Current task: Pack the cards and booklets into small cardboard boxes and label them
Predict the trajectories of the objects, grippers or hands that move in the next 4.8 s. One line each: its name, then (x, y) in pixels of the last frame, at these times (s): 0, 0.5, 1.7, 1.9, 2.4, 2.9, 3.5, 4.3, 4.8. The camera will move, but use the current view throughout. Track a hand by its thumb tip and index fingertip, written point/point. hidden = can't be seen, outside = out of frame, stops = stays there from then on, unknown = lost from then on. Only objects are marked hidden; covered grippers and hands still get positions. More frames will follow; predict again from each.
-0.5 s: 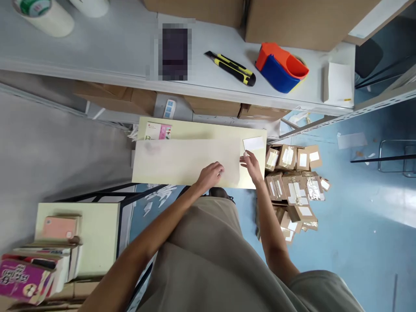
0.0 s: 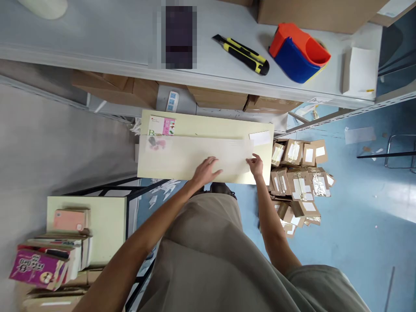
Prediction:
white foam wrapping sheet: (197, 157) (174, 155) (151, 142) (162, 146) (222, 148) (222, 148) (222, 148) (195, 159) (188, 157)
pink and white illustrated booklet: (161, 133) (161, 133) (160, 126) (160, 125) (199, 145) (222, 161) (217, 156) (219, 156) (219, 152)
left hand: (220, 170)/(219, 161) (174, 163)/(168, 152) unknown
right hand: (246, 158)/(251, 154) (244, 159)/(249, 156) (169, 155)/(173, 165) (169, 154)/(172, 165) (214, 149)/(209, 156) (232, 160)/(230, 160) (234, 157)/(232, 156) (230, 164)/(230, 167) (216, 163)/(214, 165)

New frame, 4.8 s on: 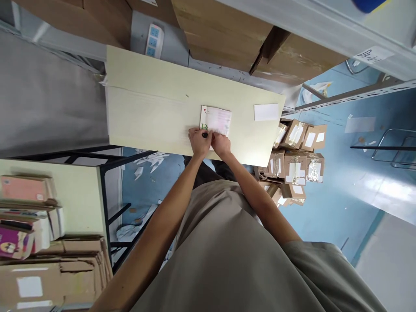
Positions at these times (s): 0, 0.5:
right hand: (210, 137)/(208, 140) (227, 124)/(228, 126)

